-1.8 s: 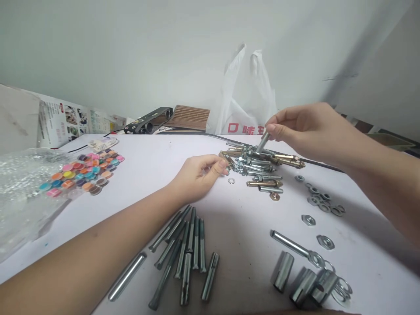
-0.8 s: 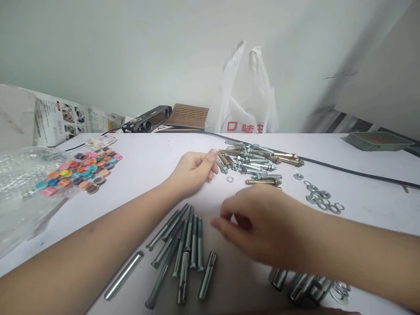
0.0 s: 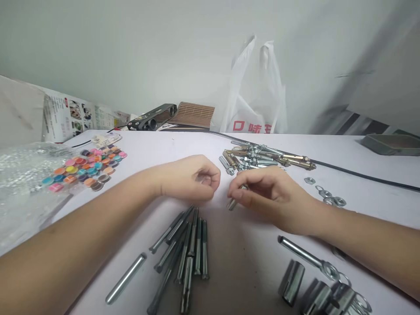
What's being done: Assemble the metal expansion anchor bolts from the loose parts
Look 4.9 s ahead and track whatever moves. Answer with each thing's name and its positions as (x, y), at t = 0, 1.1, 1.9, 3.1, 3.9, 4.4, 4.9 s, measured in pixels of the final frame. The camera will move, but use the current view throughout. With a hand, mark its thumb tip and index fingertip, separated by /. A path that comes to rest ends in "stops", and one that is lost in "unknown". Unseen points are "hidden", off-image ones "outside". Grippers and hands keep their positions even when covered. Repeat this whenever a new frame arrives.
silver bolt with flared end: (198, 248) (212, 173) (231, 181) stops
slotted silver sleeve: (236, 199) (241, 178) (240, 171) hidden hidden hidden hidden
small silver ring washer: (236, 181) (236, 181) (236, 181) (233, 175) (230, 178) stops
left hand: (210, 198)/(215, 197) (223, 183)/(222, 186) (240, 192)/(214, 193) (241, 186)/(233, 186) (238, 193)/(233, 191) stops
right hand: (232, 197)/(227, 202) (241, 164)/(239, 178) (245, 163)/(241, 167) (243, 177)/(244, 183) (242, 165)/(275, 176) (305, 180)/(336, 175) (363, 236)/(395, 248)

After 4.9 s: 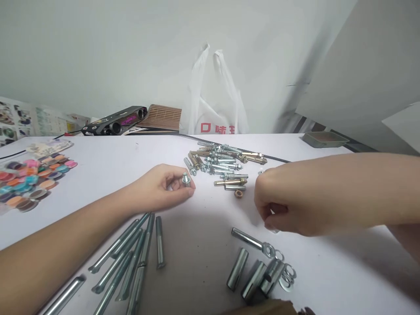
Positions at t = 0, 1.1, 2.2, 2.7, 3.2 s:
right hand: (287, 218)/(303, 225) (229, 195)/(254, 202) (233, 155)/(248, 161) unknown

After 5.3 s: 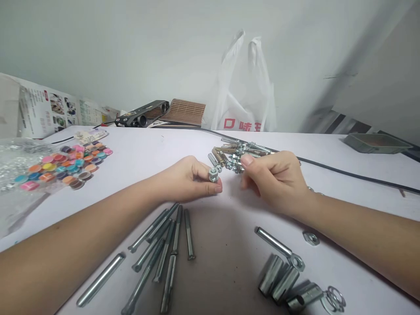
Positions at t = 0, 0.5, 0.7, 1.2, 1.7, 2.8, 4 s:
silver bolt with flared end: (213, 176) (214, 176) (214, 177) (215, 175) (215, 176) (218, 160) hidden
silver hex nut: (213, 174) (214, 175) (214, 175) (216, 173) (216, 176) (228, 154) hidden
left hand: (224, 192)/(216, 196) (225, 192)/(217, 197) (224, 194)/(216, 197) (224, 192)/(207, 197) (225, 193)/(217, 196) (219, 172)/(212, 169) (200, 151)/(205, 165)
right hand: (235, 162)/(240, 190) (232, 166)/(221, 181) (248, 157)/(258, 198) (238, 171)/(241, 195) (218, 184)/(215, 178) (229, 150)/(239, 168) (209, 198)/(221, 207)

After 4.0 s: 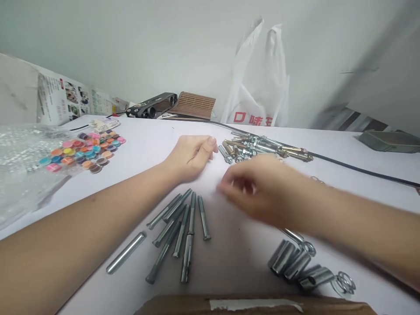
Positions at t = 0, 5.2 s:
silver bolt with flared end: (203, 218) (227, 159)
left hand: (216, 138)/(216, 154) (232, 172)/(220, 173)

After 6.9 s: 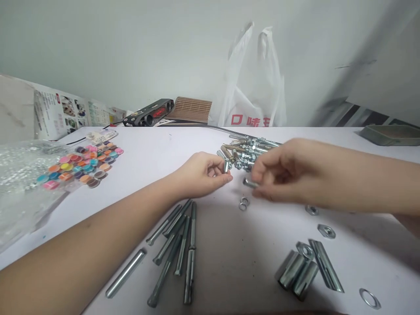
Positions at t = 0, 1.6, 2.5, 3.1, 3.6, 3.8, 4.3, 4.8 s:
small silver ring washer: (243, 204) (238, 202) (229, 162) (231, 164) (230, 166) stops
silver hex nut: (312, 210) (312, 210) (312, 210) (312, 210) (312, 210) (312, 210) (298, 201) (282, 190)
left hand: (233, 179)/(220, 181) (236, 177)/(231, 178) (237, 179)/(230, 178) (238, 181)/(232, 178) (238, 179)/(231, 179) (236, 179)/(228, 179) (234, 179)/(225, 178) (235, 179)/(224, 178)

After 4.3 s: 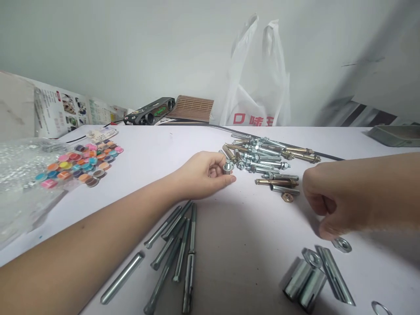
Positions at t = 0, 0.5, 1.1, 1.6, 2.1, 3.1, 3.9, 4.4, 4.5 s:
silver bolt with flared end: (228, 167) (229, 166) (229, 169) (230, 168) (230, 167) (229, 166) (233, 169) (273, 123) (281, 126)
slotted silver sleeve: hidden hidden hidden hidden hidden hidden hidden (273, 123) (281, 126)
silver hex nut: (302, 203) (289, 193) (229, 167) (231, 165) (232, 164) (230, 164) (236, 168) hidden hidden
left hand: (237, 180)/(227, 179) (238, 180)/(225, 178) (235, 180)/(230, 180) (235, 182)/(226, 180) (236, 181)/(228, 180) (239, 181)/(229, 180) (233, 178)/(225, 180) (231, 160)/(227, 165) (230, 158)/(226, 166)
right hand: (333, 224)/(332, 219) (289, 197)/(291, 190) (236, 167)/(221, 167) (233, 170)/(230, 166) (236, 171)/(230, 156) (269, 132)/(280, 180) (238, 169)/(250, 172) (282, 108)/(288, 123) (289, 111)/(297, 120)

